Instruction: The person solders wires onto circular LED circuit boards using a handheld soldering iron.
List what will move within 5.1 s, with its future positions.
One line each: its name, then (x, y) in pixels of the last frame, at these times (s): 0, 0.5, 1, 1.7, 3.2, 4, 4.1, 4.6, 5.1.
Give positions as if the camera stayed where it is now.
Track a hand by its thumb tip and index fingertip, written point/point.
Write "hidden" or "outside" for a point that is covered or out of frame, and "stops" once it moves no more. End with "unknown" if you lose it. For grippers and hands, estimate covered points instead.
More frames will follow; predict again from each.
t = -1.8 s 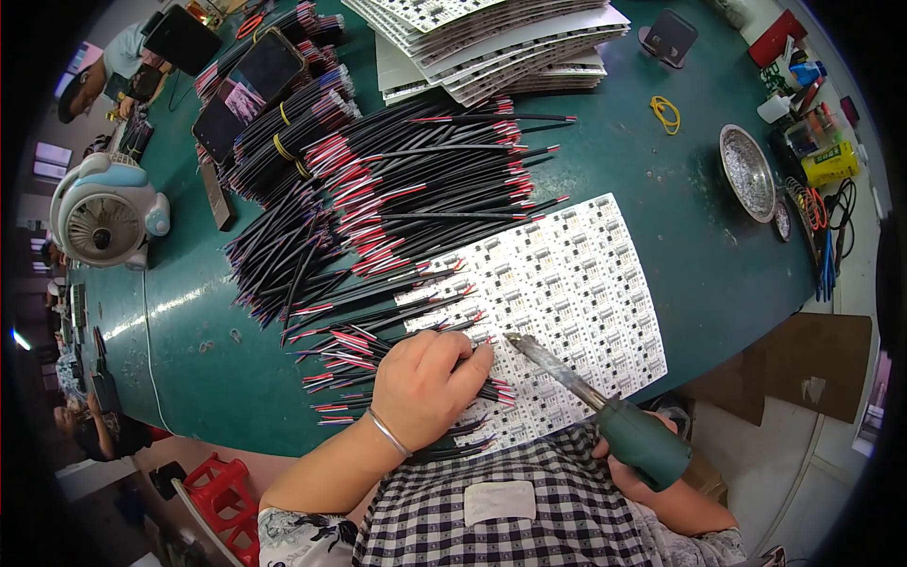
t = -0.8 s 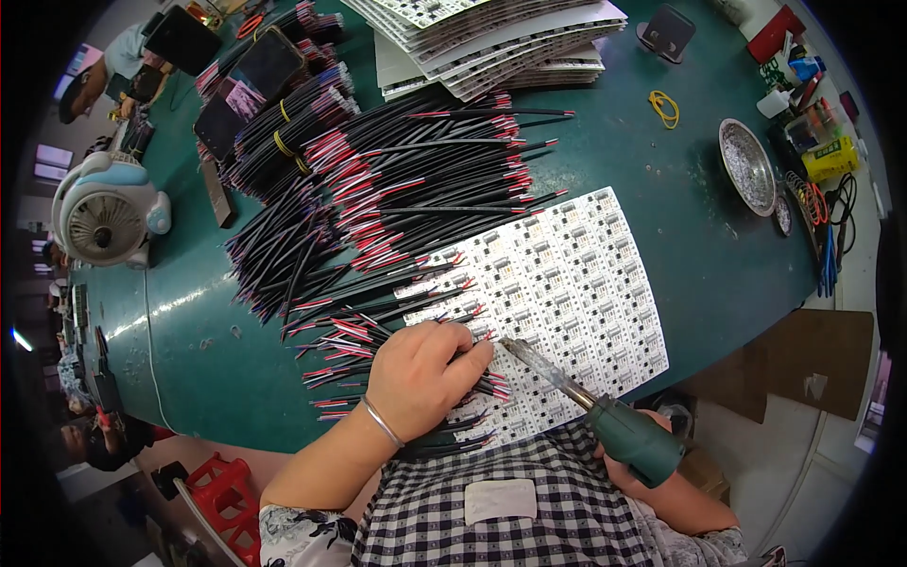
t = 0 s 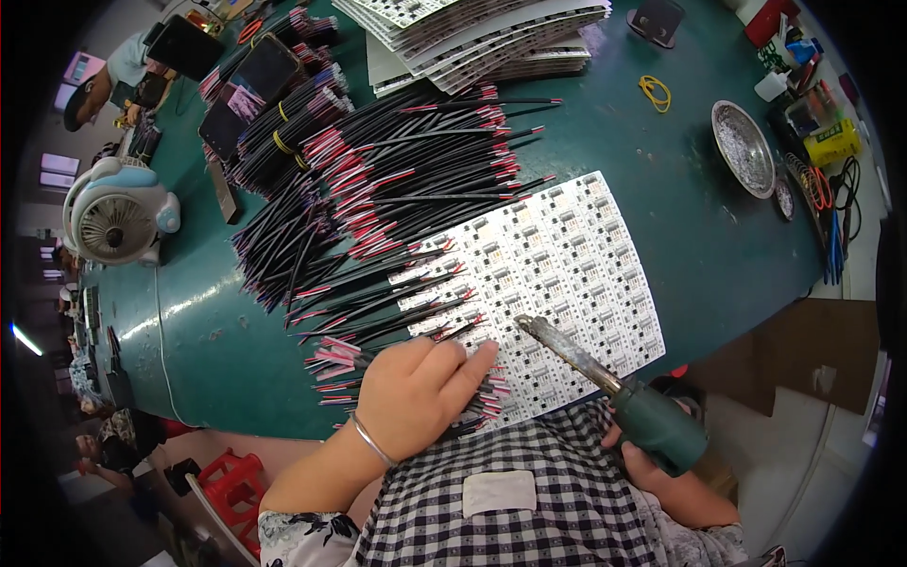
green soldering gun: (638, 407) (625, 415) (614, 417) (620, 419) (615, 421) (618, 424) (616, 424) (626, 423) (644, 361)
right hand: (615, 441)/(613, 403) (602, 447)/(598, 422) (596, 439)/(591, 422) (601, 446)/(596, 429) (601, 452)/(594, 430) (604, 451)/(598, 433) (603, 453)/(598, 429) (603, 451)/(592, 429) (625, 412)/(614, 345)

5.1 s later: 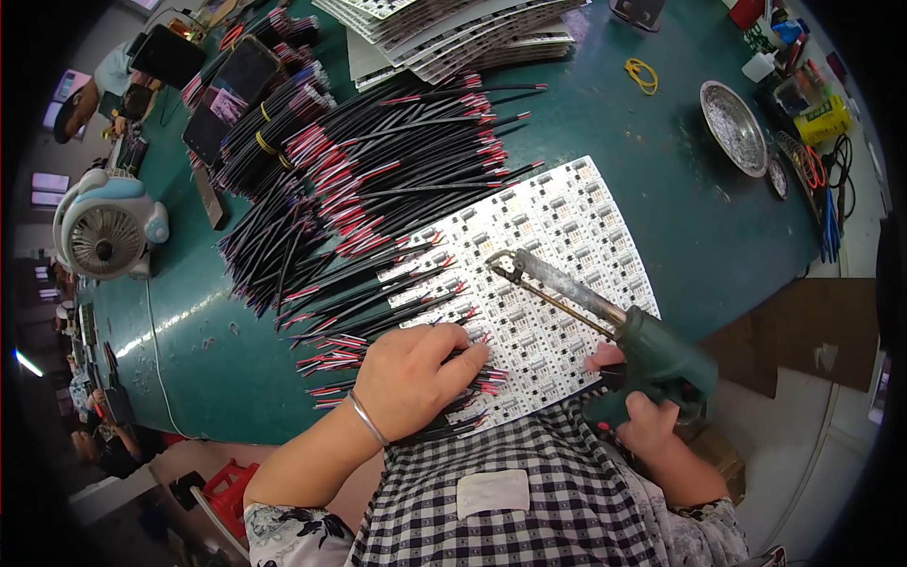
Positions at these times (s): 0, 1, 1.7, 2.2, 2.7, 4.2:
green soldering gun: (646, 347) (619, 411) (630, 402) hidden (673, 388) (632, 418)
small bunch of black wires: (405, 369) (402, 367) (398, 365) (397, 364) (412, 412) (420, 400)
left hand: (460, 368)/(483, 351) (460, 370)/(479, 350) (455, 369)/(474, 349) (451, 363)/(461, 348) (463, 398)/(479, 368) (464, 391)/(482, 364)
right hand: (629, 401)/(614, 333) (602, 438)/(596, 416) (603, 436)/(602, 397) (858, 383)/(864, 322) (668, 427)/(659, 377) (606, 460)/(605, 425)

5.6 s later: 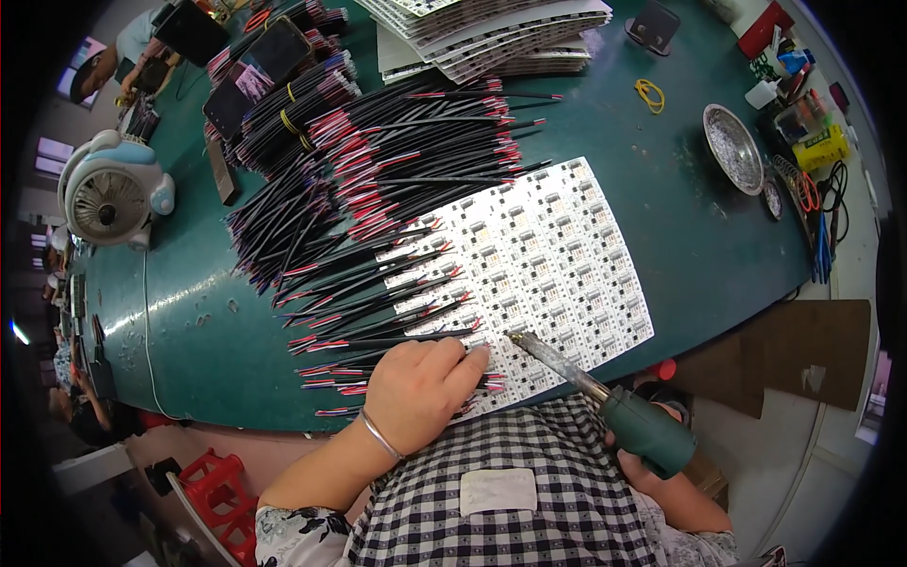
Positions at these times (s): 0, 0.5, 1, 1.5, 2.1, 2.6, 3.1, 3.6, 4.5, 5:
green soldering gun: (628, 414) (615, 417) (629, 422) (616, 421) (613, 419) (639, 311) (664, 350) (615, 401) (650, 395) (637, 418)
white circuit board panel: (524, 281) (524, 281) (524, 281) (524, 281) (524, 281) (524, 281) (517, 262) stops
small bunch of black wires: (414, 386) (414, 385) (414, 384) (412, 381) (411, 382) (408, 383) (403, 361) (401, 360) (394, 364) (414, 385)
left hand: (461, 379)/(481, 355) (462, 378)/(482, 357) (462, 377)/(482, 358) (462, 377)/(482, 356) (462, 375)/(481, 358) (467, 376)/(484, 361) (456, 357)/(475, 337) (456, 356)/(479, 336) (452, 371)/(477, 341) (461, 380)/(474, 356)
right hand: (606, 443)/(600, 420) (600, 451)/(597, 429) (604, 443)/(596, 432) (602, 450)/(597, 432) (603, 451)/(601, 432) (642, 360)/(612, 309) (652, 398)/(622, 346) (597, 434)/(595, 408) (633, 431)/(630, 384) (615, 452)/(612, 415)

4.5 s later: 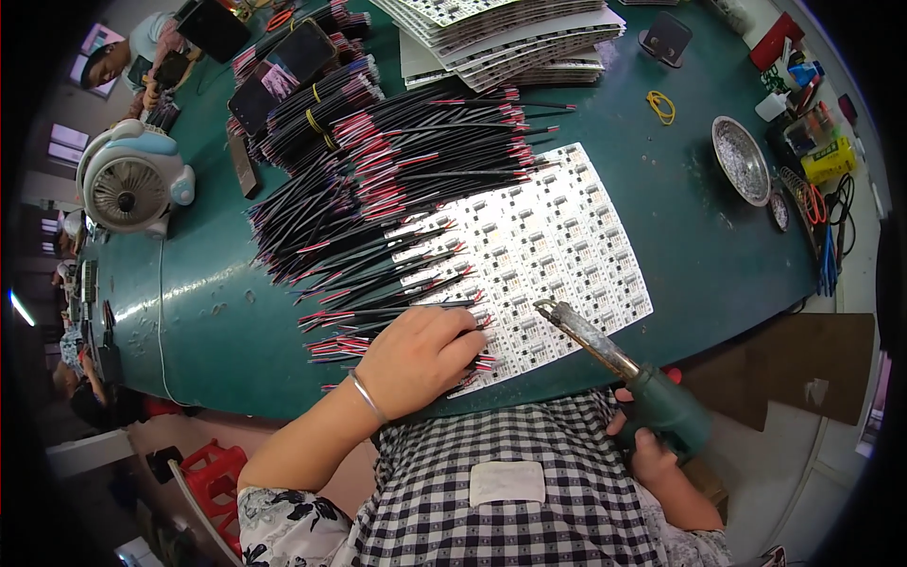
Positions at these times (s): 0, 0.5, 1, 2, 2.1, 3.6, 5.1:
green soldering gun: (652, 397) (638, 420) (638, 417) (636, 413) (637, 413) (621, 420) (629, 418)
small bunch of black wires: (405, 356) (424, 376) (427, 376) stops
left hand: (461, 365)/(486, 337) (469, 373)/(483, 351) (466, 377)/(483, 358) (473, 373)/(492, 352) (475, 373)/(493, 351) stops
right hand: (634, 431)/(633, 386) (616, 451)/(615, 416) (617, 448)/(615, 419) (618, 440)/(611, 422) (619, 439)/(611, 422) (611, 435)/(609, 414) (609, 450)/(609, 427)

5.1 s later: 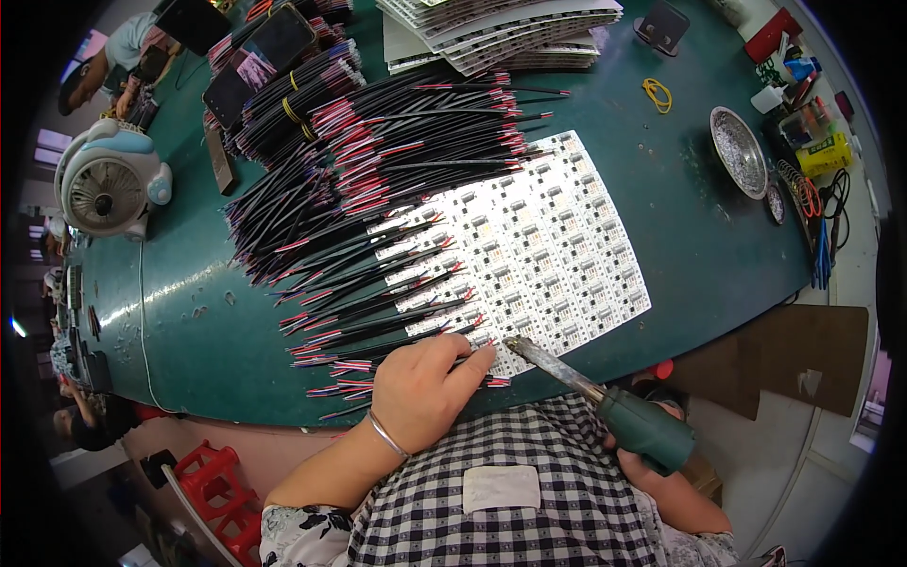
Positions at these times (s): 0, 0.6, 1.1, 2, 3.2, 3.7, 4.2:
green soldering gun: (625, 414) (634, 416) (626, 419) (636, 419) (632, 429) (619, 430) (633, 431)
small bunch of black wires: (421, 383) (421, 383) (420, 382) (419, 382) (424, 401) stops
left hand: (472, 373)/(489, 352) (471, 373)/(488, 353) (471, 373)/(488, 355) (474, 373)/(489, 360) (472, 398)/(495, 371) stops

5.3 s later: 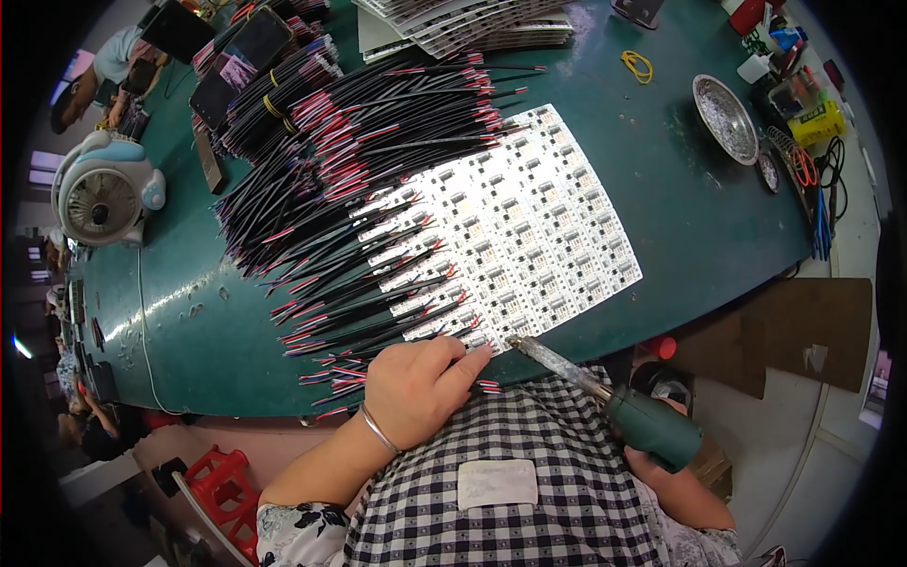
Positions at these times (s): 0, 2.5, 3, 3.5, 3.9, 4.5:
green soldering gun: (632, 411) hidden (813, 108) (743, 192) (645, 194) (648, 193)
small bunch of black wires: (414, 381) (398, 408) hidden hidden hidden hidden
single black wire with red tips: hidden hidden (405, 318) (405, 318) (417, 315) (397, 354)
left hand: (458, 389)/(486, 352) (440, 389)/(469, 376) (483, 100)/(504, 75) (372, 182)/(391, 163) (358, 249)/(375, 238) (357, 164)/(361, 154)

